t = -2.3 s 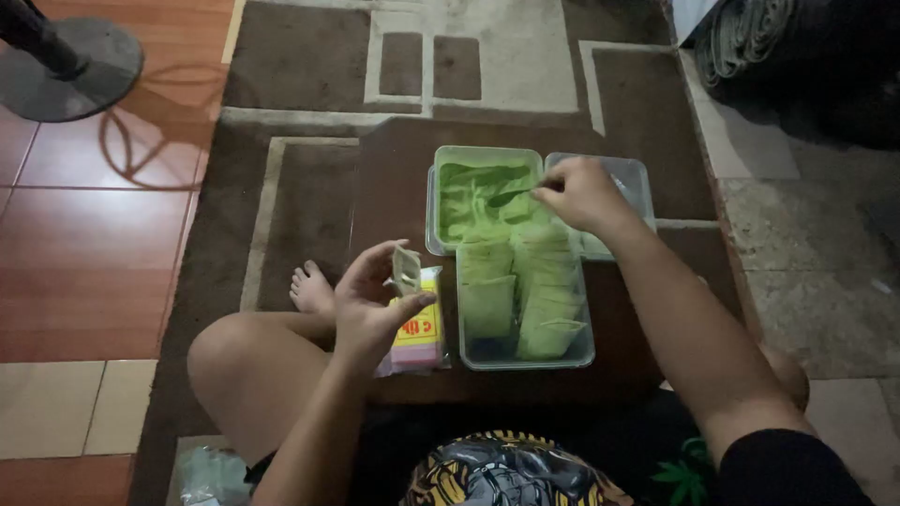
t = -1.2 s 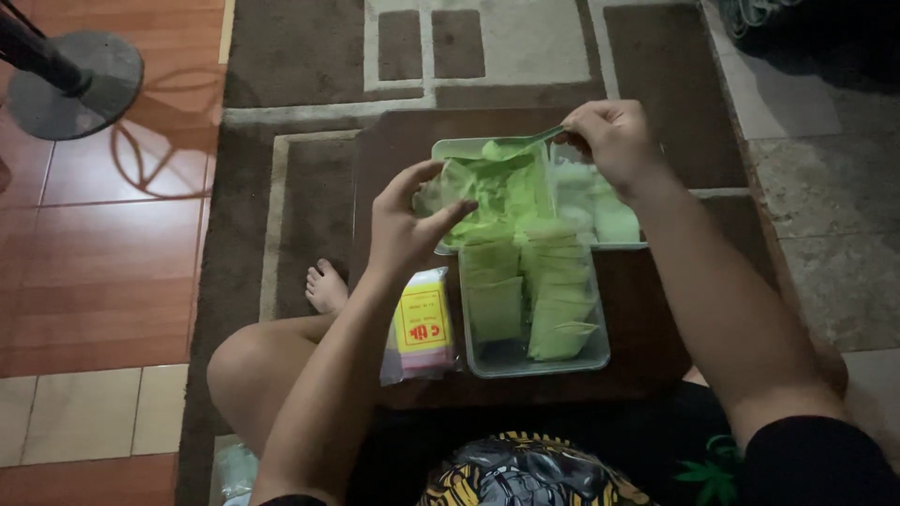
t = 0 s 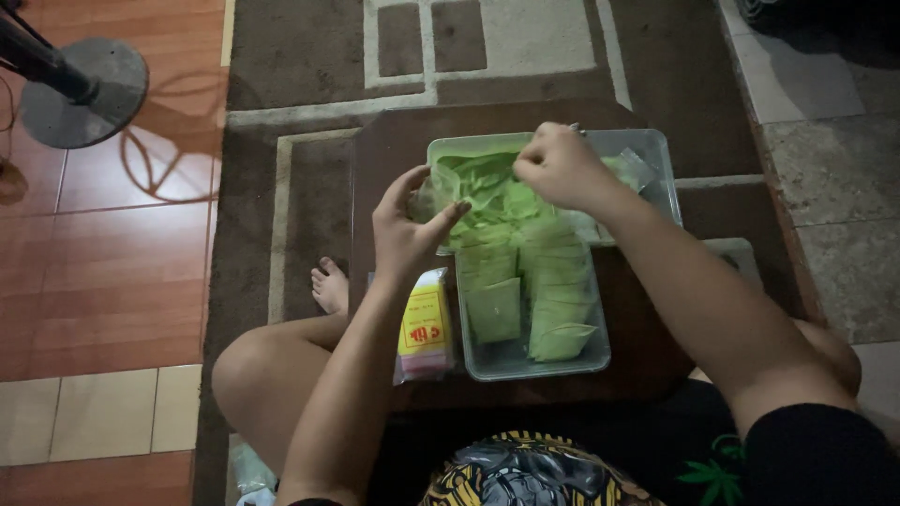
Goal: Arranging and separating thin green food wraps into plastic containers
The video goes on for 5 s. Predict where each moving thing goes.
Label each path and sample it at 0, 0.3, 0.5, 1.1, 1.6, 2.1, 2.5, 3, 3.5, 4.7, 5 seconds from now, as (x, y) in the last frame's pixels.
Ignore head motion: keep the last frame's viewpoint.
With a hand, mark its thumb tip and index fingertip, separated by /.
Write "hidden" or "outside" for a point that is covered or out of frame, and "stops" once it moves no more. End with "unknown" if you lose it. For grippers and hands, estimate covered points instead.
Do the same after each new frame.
green plastic spoon: (503, 184) (523, 153) (520, 157) (520, 145) (518, 185) (513, 166) (525, 153) (515, 188) (515, 165) (512, 162) (494, 179)
small clear sachet of green powder: (433, 195) (452, 185) (463, 185) (448, 183) (449, 185) (458, 186) (456, 186) (450, 189) (458, 188) (450, 192) (454, 194)
left hand: (464, 206)/(429, 168) (475, 204)/(446, 164) (482, 204)/(458, 163) (476, 197)/(447, 160) (473, 201)/(441, 160) (482, 203)/(451, 160) (481, 205)/(448, 163) (476, 206)/(446, 164) (482, 208)/(452, 165) (468, 209)/(442, 171) (474, 210)/(451, 170)
right hand: (524, 169)/(523, 180) (566, 134)/(564, 148) (561, 134)/(557, 146) (569, 124)/(566, 138) (531, 170)/(533, 175) (553, 143)/(551, 156) (558, 138)/(556, 154) (526, 174)/(527, 178) (555, 143)/(551, 153) (556, 146)/(548, 156) (512, 176)/(515, 178)

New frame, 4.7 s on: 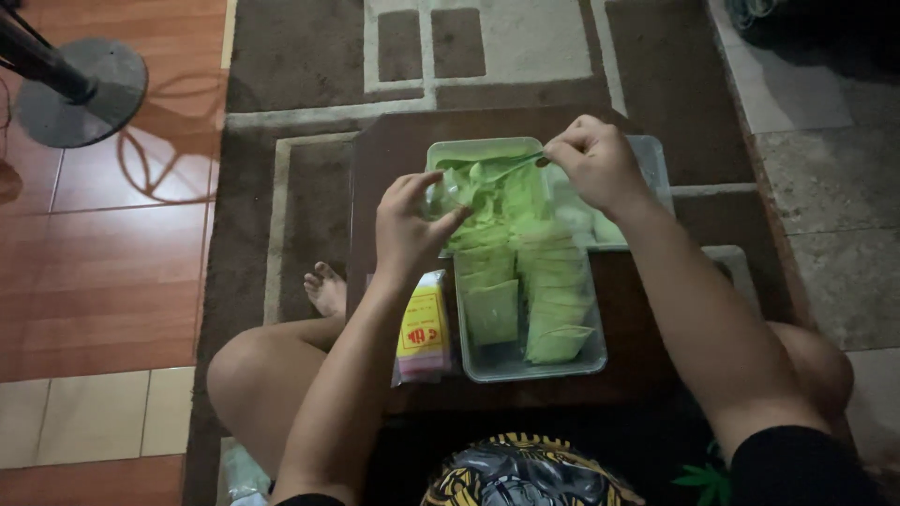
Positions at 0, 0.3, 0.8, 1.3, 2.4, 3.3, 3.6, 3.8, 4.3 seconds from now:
green plastic spoon: (509, 167) (492, 183) (506, 193) (504, 170) (512, 199) stops
small clear sachet of green powder: (449, 195) (452, 198) (435, 197) (442, 193) (433, 196) outside outside outside (522, 246)
left hand: (465, 213)/(440, 175) (472, 214)/(450, 174) (455, 213)/(428, 177) (459, 212)/(437, 175) (445, 204)/(444, 151) (455, 186)/(462, 132) (452, 195)/(460, 136) (468, 204)/(461, 138) (511, 279)/(501, 260)
right hand: (552, 152)/(545, 162) (510, 180)/(512, 182) (527, 185)/(523, 187) (546, 152)/(540, 161) (521, 188)/(523, 157) outside outside outside (520, 250)/(525, 249)

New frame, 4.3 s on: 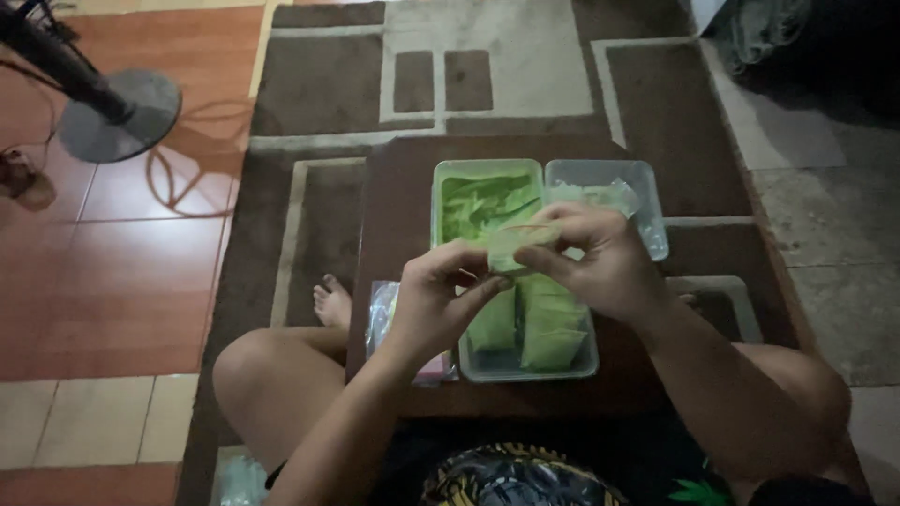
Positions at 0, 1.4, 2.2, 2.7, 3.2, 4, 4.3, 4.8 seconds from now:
small clear sachet of green powder: (517, 249) (567, 362) (556, 369) (561, 366) (560, 337) (576, 345) (569, 349) (537, 262)
small clear sachet of green powder: (553, 350) hidden hidden hidden hidden (520, 372) (512, 365) (504, 371)
left hand: (507, 282)/(498, 263) (487, 343)/(482, 318) (523, 370)/(529, 358) (493, 330)/(499, 305) (478, 315)/(476, 295) (496, 375)/(496, 368) (496, 368)/(496, 361) (488, 382)/(483, 365)
right hand: (515, 252)/(519, 251) (579, 356)/(573, 358) (557, 393)/(562, 369) (564, 379)/(565, 361) (567, 351)/(572, 328) (586, 349)/(583, 336) (593, 345)/(585, 341) (555, 268)/(560, 257)

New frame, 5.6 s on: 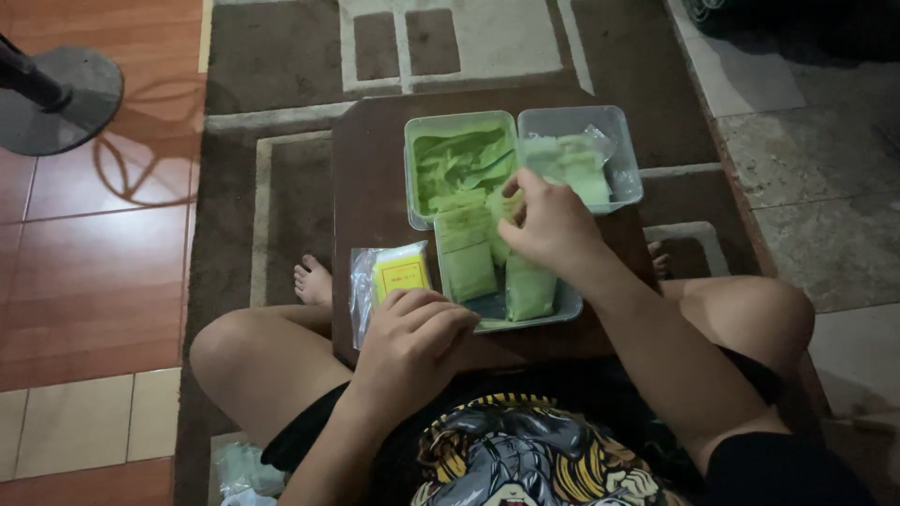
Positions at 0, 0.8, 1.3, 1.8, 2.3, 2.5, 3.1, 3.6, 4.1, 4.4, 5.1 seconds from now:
small clear sachet of green powder: (494, 325) (499, 321) (494, 324) (492, 324) (500, 324) (505, 323) (493, 317) (485, 313) (491, 315) (491, 314) (475, 294)
small clear sachet of green powder: (530, 292) (530, 287) (504, 280) (494, 289) (505, 281) (511, 267) (509, 271) (522, 280) (523, 280) stops
left hand: (480, 329)/(475, 321) (480, 331)/(481, 320) (476, 333)/(475, 324) (478, 332)/(475, 323) (479, 333)/(482, 325) (482, 332)/(489, 313) (489, 335)/(496, 313) (477, 332)/(481, 305) (483, 331)/(481, 308) (482, 334)/(481, 313) (458, 305)/(464, 275)
right hand: (504, 225)/(509, 199) (551, 286)/(566, 277) (516, 270)/(520, 246) (516, 282)/(511, 239) (513, 277)/(511, 232) (526, 265)/(521, 220) (507, 275)/(505, 225) (549, 244)/(548, 213) (560, 278)/(556, 270) (563, 276)/(561, 250) (533, 277)/(520, 279)

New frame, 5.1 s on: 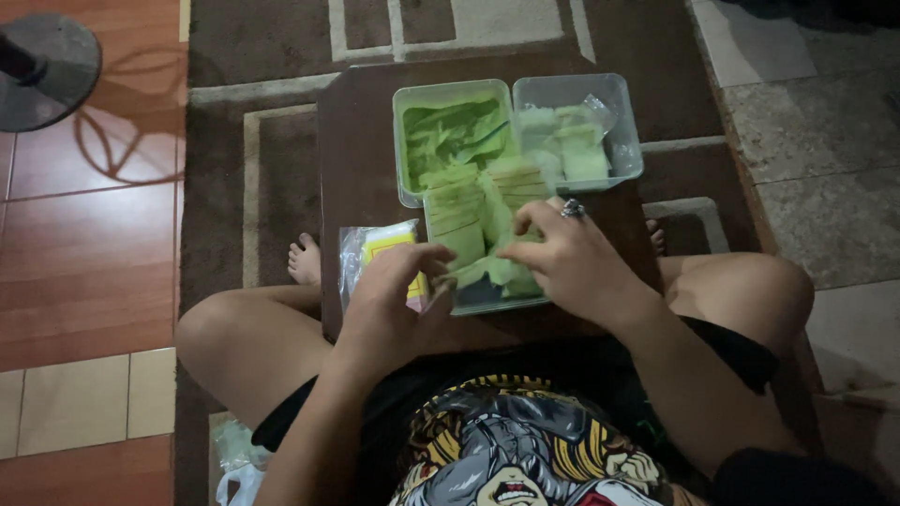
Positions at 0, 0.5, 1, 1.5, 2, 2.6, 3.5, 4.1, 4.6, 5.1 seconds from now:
small clear sachet of green powder: (465, 274) (463, 273) (480, 277) (493, 282) (536, 310) (526, 311) (492, 307) (418, 261) (415, 251) (388, 218)
left hand: (446, 286)/(452, 255) (449, 274)/(435, 255) (470, 274)/(441, 276) (487, 288)/(471, 243) (514, 315)/(489, 284) (509, 317)/(496, 259) (515, 336)/(510, 247) (452, 289)/(430, 226) (453, 280)/(423, 216) (432, 240)/(393, 177)
right hand: (526, 256)/(512, 258) (697, 285)/(754, 231) (699, 400)/(758, 401) (677, 384)/(765, 299) (538, 328)/(552, 250) (516, 324)/(521, 253) (492, 338)/(484, 280) (550, 188)/(550, 144) (486, 131)/(489, 111) (485, 115)/(494, 117)

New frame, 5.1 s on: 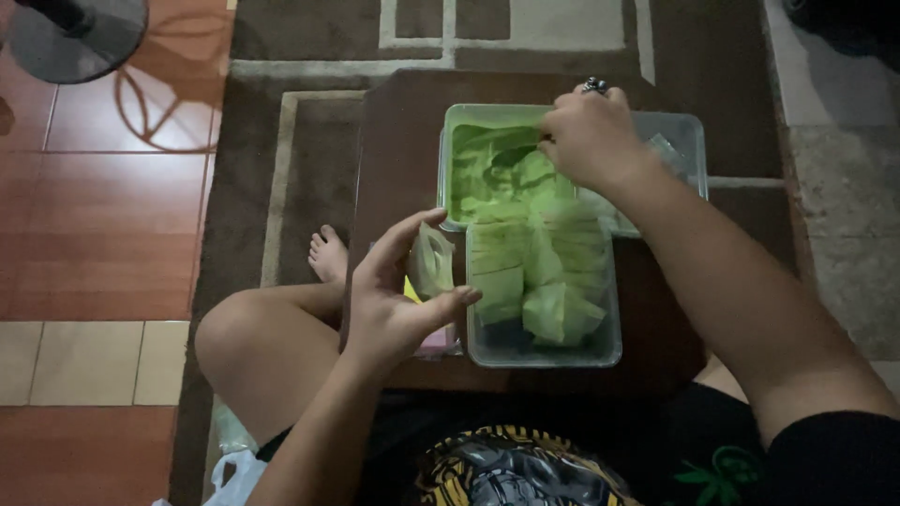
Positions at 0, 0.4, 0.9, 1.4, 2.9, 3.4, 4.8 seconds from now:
green plastic spoon: (530, 149) (518, 155) (548, 124) (539, 128) (535, 123) (564, 116) (534, 149)
small clear sachet of green powder: (432, 261) (437, 201) (467, 155) (484, 150) (473, 143) (453, 144) (441, 147)
left hand: (476, 292)/(442, 217) (480, 217)/(458, 154) (495, 169)/(474, 134) (518, 174)/(490, 124) (510, 166)/(472, 120) (490, 164)/(449, 124) (470, 164)/(435, 116)
right hand: (541, 142)/(549, 144) (528, 148)/(528, 148) (573, 109)/(568, 125) (558, 113)/(559, 123) (553, 102)/(552, 105) (584, 100)/(590, 97) (545, 130)/(550, 128)

